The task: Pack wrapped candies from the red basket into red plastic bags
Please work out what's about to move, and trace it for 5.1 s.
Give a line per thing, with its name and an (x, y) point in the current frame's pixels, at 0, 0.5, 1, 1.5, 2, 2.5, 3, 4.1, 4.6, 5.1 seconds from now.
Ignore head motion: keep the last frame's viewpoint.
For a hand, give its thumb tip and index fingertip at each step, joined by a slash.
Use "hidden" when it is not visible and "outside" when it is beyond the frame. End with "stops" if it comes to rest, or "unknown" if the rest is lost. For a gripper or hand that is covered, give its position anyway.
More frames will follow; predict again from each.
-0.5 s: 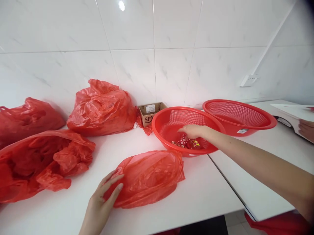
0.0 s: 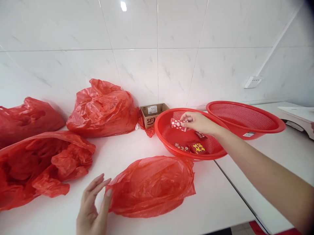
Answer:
red plastic bag: (151, 186) (151, 186) (151, 186) (151, 186) (151, 186) (151, 186) (151, 186) (151, 186) (146, 189) (149, 184)
red candy with white polka dots: (179, 124) (140, 149) (136, 155) (141, 170) (141, 157) (140, 158) (139, 159) (142, 158) (152, 177) (152, 177)
dark red candy with gold flower pattern: (182, 148) (182, 148) (182, 148) (182, 148) (182, 148) (182, 148) (182, 148) (182, 148) (182, 148) (174, 147)
left hand: (109, 189)/(110, 179) (136, 149)/(138, 153) (131, 152)/(133, 159) (142, 159)/(141, 169) (137, 157)/(137, 172) (134, 156)/(133, 172) (133, 157)/(132, 173) (137, 159)/(136, 172) (135, 169)/(143, 159) (139, 165)/(143, 155)
right hand: (180, 126)/(180, 125) (144, 151)/(147, 151) (142, 157)/(144, 163) (142, 157)/(147, 164) (150, 148)/(155, 159) (149, 151)/(155, 162) (149, 153)/(155, 164) (152, 150)/(157, 160) (157, 161)/(153, 162) unknown

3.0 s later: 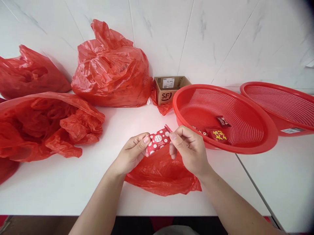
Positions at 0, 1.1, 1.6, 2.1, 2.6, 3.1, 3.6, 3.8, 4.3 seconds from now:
red plastic bag: (164, 175) (164, 175) (158, 168) (163, 164) (162, 166) (163, 164) stops
red candy with white polka dots: (158, 140) (162, 139) (172, 162) stops
dark red candy with gold flower pattern: (200, 132) (200, 132) (200, 132) (196, 131) (189, 130) (159, 155) stops
red candy packet with yellow characters: (219, 135) (219, 135) (219, 135) hidden hidden hidden (220, 136) (219, 136) (213, 127)
left hand: (150, 136)/(147, 153) (153, 138)/(151, 152) (147, 146)/(156, 137) (152, 143)/(156, 133) (152, 141)/(156, 131) (148, 139)/(154, 130) stops
right hand: (171, 134)/(176, 148) (177, 132)/(181, 144) (178, 144)/(172, 144) unknown

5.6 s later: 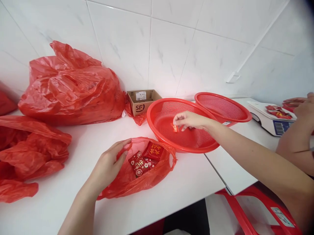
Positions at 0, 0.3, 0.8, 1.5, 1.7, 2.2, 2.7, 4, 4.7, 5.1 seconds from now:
red plastic bag: (139, 170) (139, 169) (138, 171) (138, 170) (139, 170) (140, 171) (140, 171) (135, 150) (56, 162) (77, 152)
small orange-red candy: (175, 127) (166, 130) (133, 177) (133, 177) (133, 177) (133, 177) (133, 177) hidden hidden hidden
dark red candy with white heart label: (183, 123) (183, 123) (183, 123) (173, 121) (166, 129) (142, 168) (142, 168) hidden hidden hidden
left hand: (127, 151)/(131, 141) (130, 151)/(132, 141) (126, 150)/(131, 141) (128, 150)/(131, 141) (129, 150)/(131, 141) (128, 150)/(131, 141) (114, 159)/(106, 139) (32, 148)/(35, 172) unknown
right hand: (175, 127)/(176, 129) (165, 122)/(169, 124) (149, 147)/(147, 149) (175, 124)/(171, 118) (171, 130)/(163, 120) (169, 137)/(161, 131) (177, 133)/(169, 125) unknown

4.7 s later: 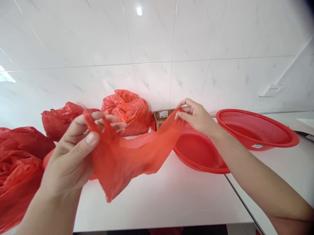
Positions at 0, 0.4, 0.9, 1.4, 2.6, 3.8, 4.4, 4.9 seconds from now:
red plastic bag: (132, 159) (137, 156) (144, 172) (135, 154) (141, 151) (144, 165) (140, 174) (139, 177)
left hand: (99, 127)/(97, 117) (101, 131)/(98, 115) (143, 123)/(135, 136) (139, 135)/(140, 137) (111, 152)/(115, 156) (139, 150)/(140, 148) (136, 147)/(137, 143) (129, 149)/(131, 148)
right hand: (178, 114)/(176, 111) (178, 117)/(175, 115) (132, 117)/(118, 113) (145, 133)/(137, 133) (156, 122)/(159, 125) (146, 149)/(145, 144) (141, 147)/(140, 146) (146, 155)/(148, 159)

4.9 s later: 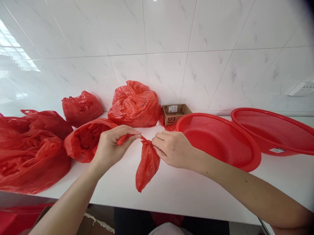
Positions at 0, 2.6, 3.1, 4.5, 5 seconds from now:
left hand: (139, 137)/(142, 137) outside (100, 151)/(94, 144) (120, 166)/(117, 173) (146, 175)/(143, 160)
right hand: (156, 145)/(157, 149) (139, 206)/(135, 210) (140, 206)/(135, 210) (172, 159)/(170, 158) (166, 165)/(162, 159)

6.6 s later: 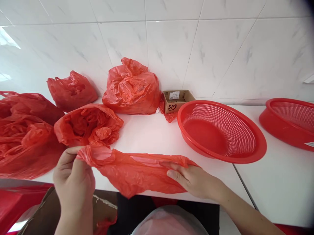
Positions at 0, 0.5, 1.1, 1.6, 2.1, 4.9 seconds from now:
red plastic bag: (140, 171) (152, 153) (151, 164) (149, 159) (146, 159) (150, 174)
left hand: (91, 148)/(87, 150) (152, 167)/(157, 168) (134, 182)/(137, 185) (135, 176)/(138, 183) (138, 161)/(132, 150) (126, 160)/(127, 153)
right hand: (170, 172)/(162, 167) (161, 174)/(155, 163) (166, 158)/(161, 150) (162, 149)/(154, 148) (165, 172)/(153, 147) (252, 150)/(272, 141)

